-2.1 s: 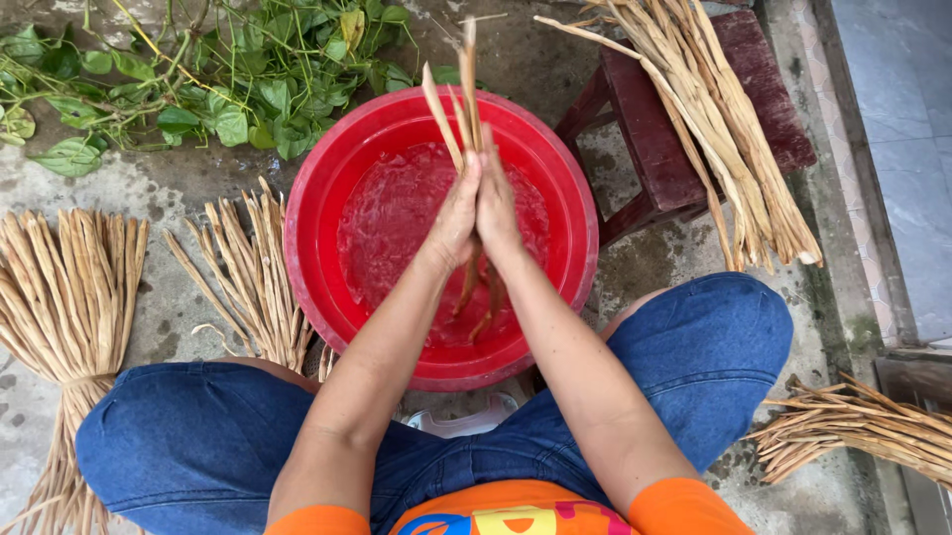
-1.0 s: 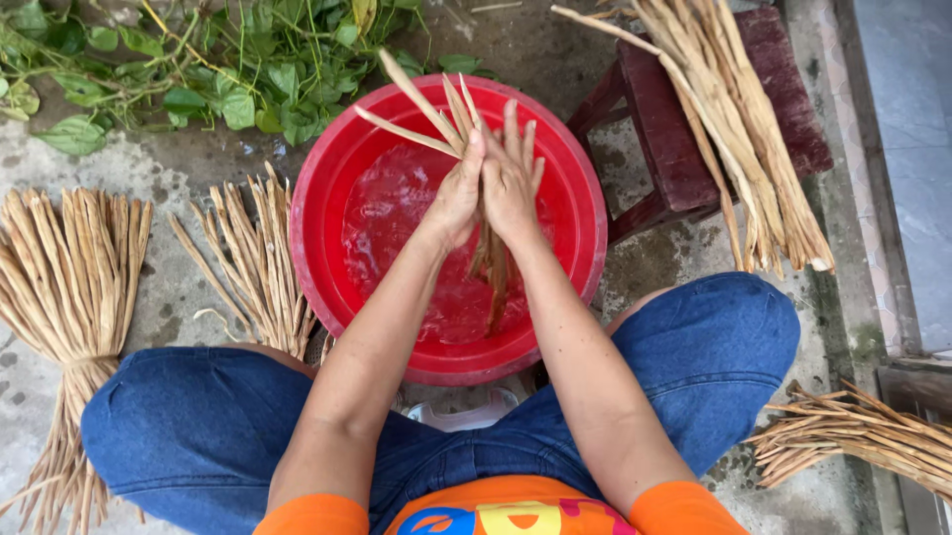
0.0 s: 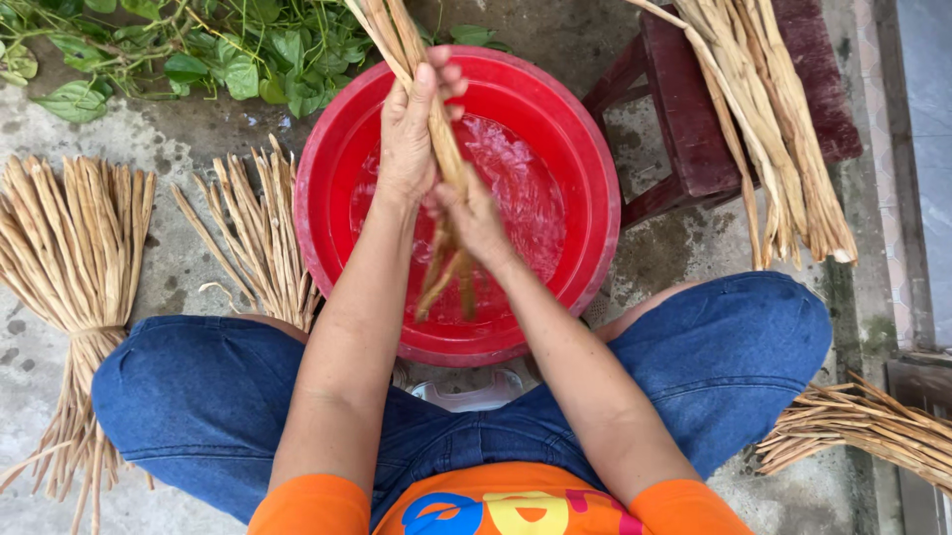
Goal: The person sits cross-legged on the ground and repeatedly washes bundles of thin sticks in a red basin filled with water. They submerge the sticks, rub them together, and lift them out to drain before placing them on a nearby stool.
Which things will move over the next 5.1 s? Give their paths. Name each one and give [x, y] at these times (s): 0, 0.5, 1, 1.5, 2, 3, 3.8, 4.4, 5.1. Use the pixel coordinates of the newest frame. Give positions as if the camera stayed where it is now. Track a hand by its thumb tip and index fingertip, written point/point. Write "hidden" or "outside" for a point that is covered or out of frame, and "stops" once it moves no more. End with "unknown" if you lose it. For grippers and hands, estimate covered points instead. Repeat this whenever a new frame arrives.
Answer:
small bunch of tan dried sticks: [436, 131] [453, 136] [444, 129] [484, 134] [407, 110] [455, 117] [355, 76] [409, 115] [503, 141]
left hand: [426, 70]/[451, 66] [425, 121]/[476, 140] [453, 125]/[459, 122] [449, 126]/[440, 117] [414, 83]/[426, 82] [463, 144]/[488, 147] [407, 106]/[418, 93] [492, 158]/[491, 142] [505, 244]/[505, 250]
right hand: [448, 171]/[447, 155] [461, 153]/[458, 120] [468, 148]/[474, 120] [490, 150]/[476, 186] [504, 174]/[464, 191] [475, 151]/[477, 122] [411, 168]/[413, 129] [510, 160]/[486, 150] [507, 97]/[482, 104]

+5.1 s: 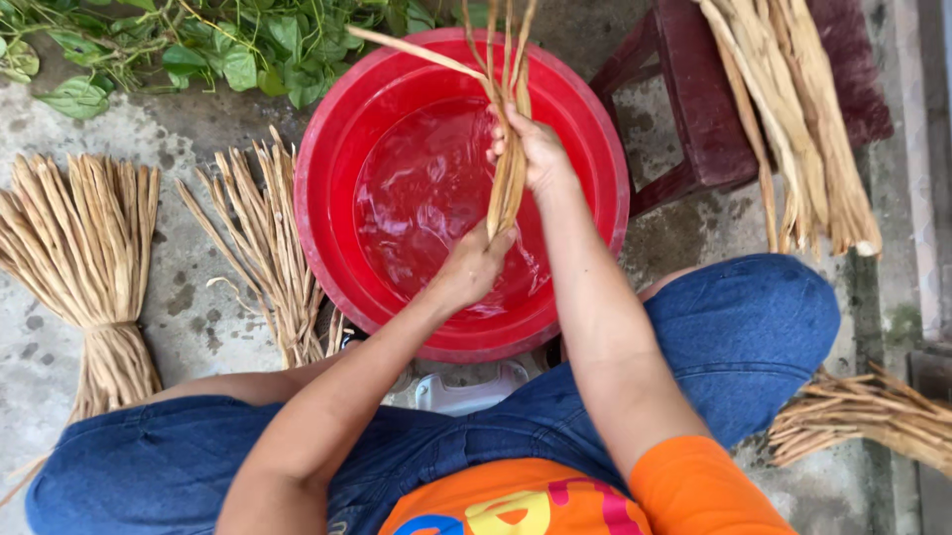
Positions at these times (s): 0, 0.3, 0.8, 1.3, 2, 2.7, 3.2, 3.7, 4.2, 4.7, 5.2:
small bunch of tan dried sticks: [509, 126] [472, 123] [521, 185] [468, 189] [526, 208] [487, 189] [444, 153] [481, 191] [491, 203] [437, 170] [458, 168]
single thick tan dried stick: hidden hidden hidden hidden hidden hidden hidden hidden hidden [475, 174] [500, 173]
left hand: [511, 234]/[512, 239] [462, 226]/[467, 228] [467, 267]/[456, 262] [449, 293]/[437, 291] [508, 308]/[486, 304] [480, 273]/[459, 277] [446, 227]/[440, 240] [438, 253]/[439, 257] [472, 270]/[473, 279] [438, 230]/[447, 244] [456, 244]/[448, 241]
right hand: [512, 79]/[487, 88] [505, 89]/[458, 90] [507, 169]/[552, 163] [500, 228]/[510, 226] [518, 183]/[508, 187] [489, 136]/[479, 151] [416, 167]/[405, 165] [585, 124]/[526, 126] [501, 132]/[483, 140] [466, 162]/[461, 140] [480, 201]/[476, 196]

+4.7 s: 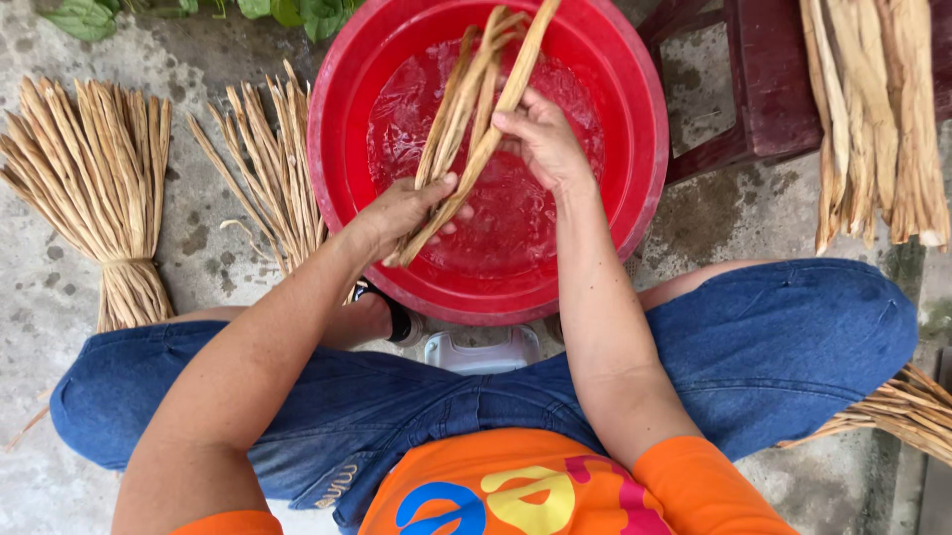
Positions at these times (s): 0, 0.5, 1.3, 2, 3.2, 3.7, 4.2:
small bunch of tan dried sticks: [458, 119] [481, 117] [484, 149] [510, 91] hidden [826, 61] [826, 61]
single thick tan dried stick: [498, 126] [525, 126] [544, 123] [518, 30] [949, 65] [925, 27] outside
left hand: [455, 185]/[464, 200] [473, 200]/[466, 197] [474, 244]/[473, 258] [539, 90]/[572, 76] unknown
right hand: [490, 112]/[486, 86] [502, 155]/[498, 150] [532, 186]/[529, 197] [539, 140]/[541, 120] [893, 152]/[907, 121] [899, 119]/[944, 86] [702, 51]/[704, 51]

